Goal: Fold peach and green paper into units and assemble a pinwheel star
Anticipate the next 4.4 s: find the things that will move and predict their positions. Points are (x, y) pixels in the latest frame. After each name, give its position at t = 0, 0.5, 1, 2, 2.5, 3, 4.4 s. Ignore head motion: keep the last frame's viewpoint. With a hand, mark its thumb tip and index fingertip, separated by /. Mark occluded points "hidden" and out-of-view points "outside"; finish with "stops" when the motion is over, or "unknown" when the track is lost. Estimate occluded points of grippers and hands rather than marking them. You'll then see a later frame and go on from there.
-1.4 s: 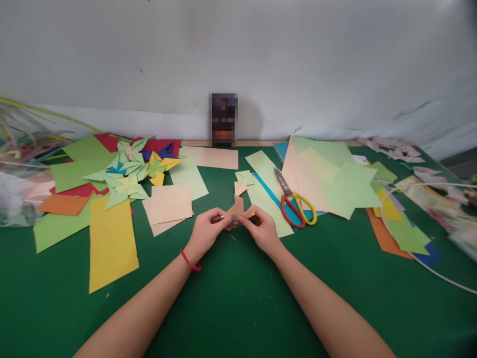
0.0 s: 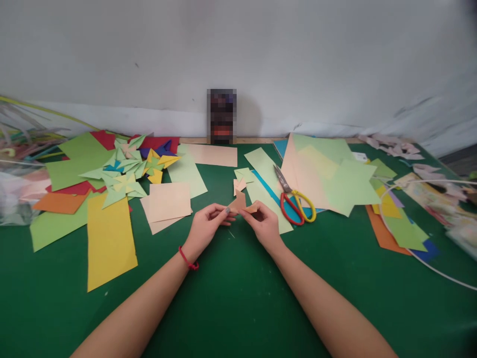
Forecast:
folded peach paper unit: (239, 204) (236, 203) (236, 203) (240, 203) (239, 217) (235, 217) (233, 214)
left hand: (230, 209)/(231, 212) (228, 209)/(228, 216) (233, 213)/(233, 222) (221, 205)/(233, 220) (230, 211)/(230, 218) (229, 211)/(231, 217) (231, 213)/(234, 218)
right hand: (242, 212)/(249, 217) (242, 213)/(247, 217) (239, 216)/(244, 218) (242, 215)/(242, 217) (247, 211)/(241, 198) (241, 214)/(240, 199) (238, 218)/(237, 218)

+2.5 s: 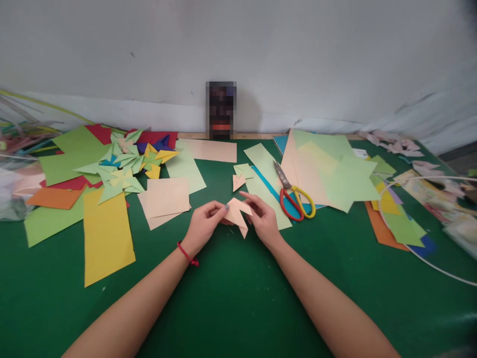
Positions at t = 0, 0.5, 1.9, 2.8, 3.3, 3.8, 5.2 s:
left hand: (229, 206)/(229, 213) (228, 207)/(230, 213) (230, 208)/(233, 213) (236, 216)/(237, 215) (235, 218)/(231, 202) (231, 215)/(228, 215) (233, 212)/(234, 221)
right hand: (246, 206)/(240, 194) (240, 210)/(239, 195) (237, 213)/(236, 213) (239, 213)/(241, 213) (243, 204)/(245, 212) stops

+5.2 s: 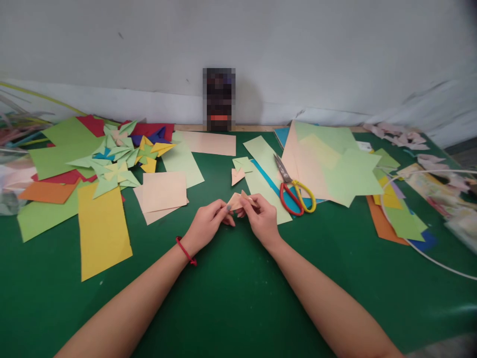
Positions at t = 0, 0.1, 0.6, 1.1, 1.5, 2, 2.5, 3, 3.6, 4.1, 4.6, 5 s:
folded peach paper unit: (236, 203) (235, 203) (233, 206) (235, 205) (235, 205) (238, 206) (269, 184) (275, 179) (256, 190) (251, 201) (248, 189) (247, 190)
green and peach partial pinwheel star: (241, 169) (241, 169) (241, 169) (241, 169) (241, 169) (241, 169) (242, 168) (245, 170) (233, 199) (231, 202) (226, 199) (224, 197)
pale green paper rectangle: (267, 194) (267, 194) (267, 194) (267, 194) (267, 194) (267, 194) (270, 199) (270, 204) (266, 193) (259, 189) (252, 192) (251, 192)
left hand: (231, 207)/(232, 216) (230, 206)/(231, 217) (235, 210)/(229, 220) (234, 210)/(229, 221) (234, 210)/(230, 220) (227, 205)/(232, 214) (244, 168)/(234, 158) (245, 173)/(240, 161) (230, 197)/(234, 194) (230, 197)/(231, 199) (226, 193)/(225, 192) (223, 192)/(222, 189)
right hand: (242, 202)/(242, 205) (242, 201)/(242, 205) (237, 208)/(237, 208) (235, 207)/(237, 207) (235, 206)/(238, 209) (241, 203)/(245, 212) (271, 187)/(270, 187) (272, 181)/(274, 182) (247, 197)/(242, 205) (245, 198)/(244, 202) (255, 190)/(256, 189) (253, 192)/(255, 190)

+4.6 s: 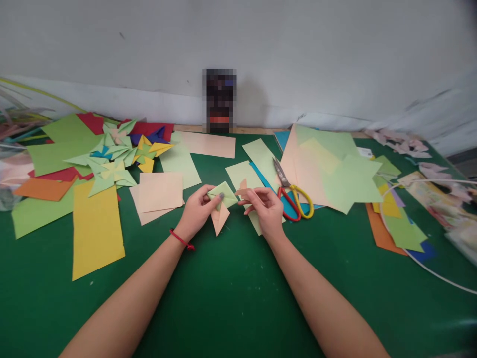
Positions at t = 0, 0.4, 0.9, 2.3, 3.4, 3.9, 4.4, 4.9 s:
folded peach paper unit: (245, 193) (243, 193) (241, 194) (235, 200) (228, 205) (231, 205) (236, 205) (237, 205)
green and peach partial pinwheel star: (222, 202) (220, 200) (219, 198) (218, 201) (220, 187) (224, 191) (226, 190) (228, 192)
left hand: (223, 196)/(221, 195) (220, 194)/(219, 191) (219, 193)/(219, 191) (205, 187)/(213, 187) (221, 192)/(223, 191) (224, 196)/(226, 192) (227, 197)/(228, 192) (225, 196)/(230, 192)
right hand: (251, 194)/(253, 193) (249, 196)/(252, 194) (245, 199)/(247, 196) (238, 205)/(234, 202) (236, 206)/(235, 199) (233, 210)/(231, 205) (241, 203)/(241, 203) (239, 203)/(240, 204)

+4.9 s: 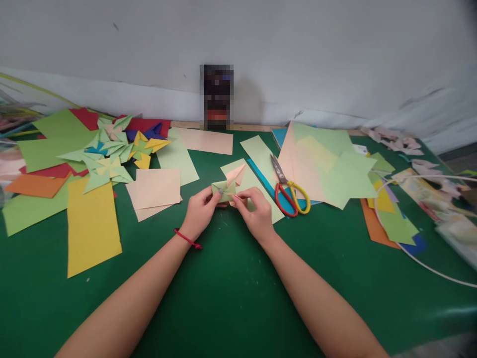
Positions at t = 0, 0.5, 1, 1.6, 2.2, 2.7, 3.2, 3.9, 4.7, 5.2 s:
pale green paper rectangle: (252, 190) (252, 190) (252, 190) (252, 190) (252, 190) (252, 190) (252, 190) (250, 189) (247, 189) (241, 191)
left hand: (223, 192)/(228, 188) (224, 193)/(230, 191) (225, 194)/(230, 191) (223, 191)/(227, 188) (223, 192)/(225, 198) (220, 190)/(225, 189) (225, 194)/(226, 193) (227, 197)/(224, 195) (228, 200)/(223, 201) (226, 198)/(221, 200)
right hand: (237, 199)/(237, 200) (237, 199)/(235, 199) (236, 199)/(237, 202) (239, 196)/(240, 197) (234, 200)/(237, 199) (236, 198)/(234, 201) (236, 198)/(234, 200) (237, 198)/(235, 201) (238, 198)/(235, 201) (231, 208)/(233, 196)

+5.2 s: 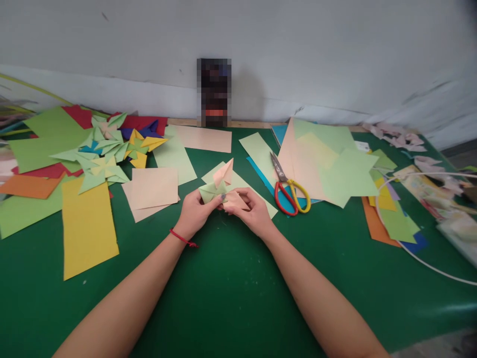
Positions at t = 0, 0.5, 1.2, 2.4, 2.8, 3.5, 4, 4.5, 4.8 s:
folded peach paper unit: (236, 202) (237, 202) (248, 180) stops
green and peach partial pinwheel star: (217, 186) (219, 187) (237, 169) stops
peach paper square: (155, 188) (155, 188) (155, 188) (226, 196) (234, 189) (229, 195) (233, 190) (231, 198) (228, 208)
pale green paper rectangle: (239, 191) (236, 192) (252, 195) (253, 202) stops
left hand: (224, 197)/(219, 200) (225, 199)/(221, 202) (208, 191)/(207, 173) (221, 209)/(224, 204) (232, 207)/(219, 183) (230, 206)/(227, 203) (217, 201)/(215, 205) (213, 212)/(205, 194) (231, 238)/(246, 224)
right hand: (229, 208)/(232, 196) (229, 208)/(233, 196) (248, 193)/(248, 177) (230, 204)/(230, 198) (246, 189)/(242, 183) (245, 192)/(241, 193) (259, 188)/(249, 192) (258, 196)/(254, 199) (247, 204)/(245, 207)

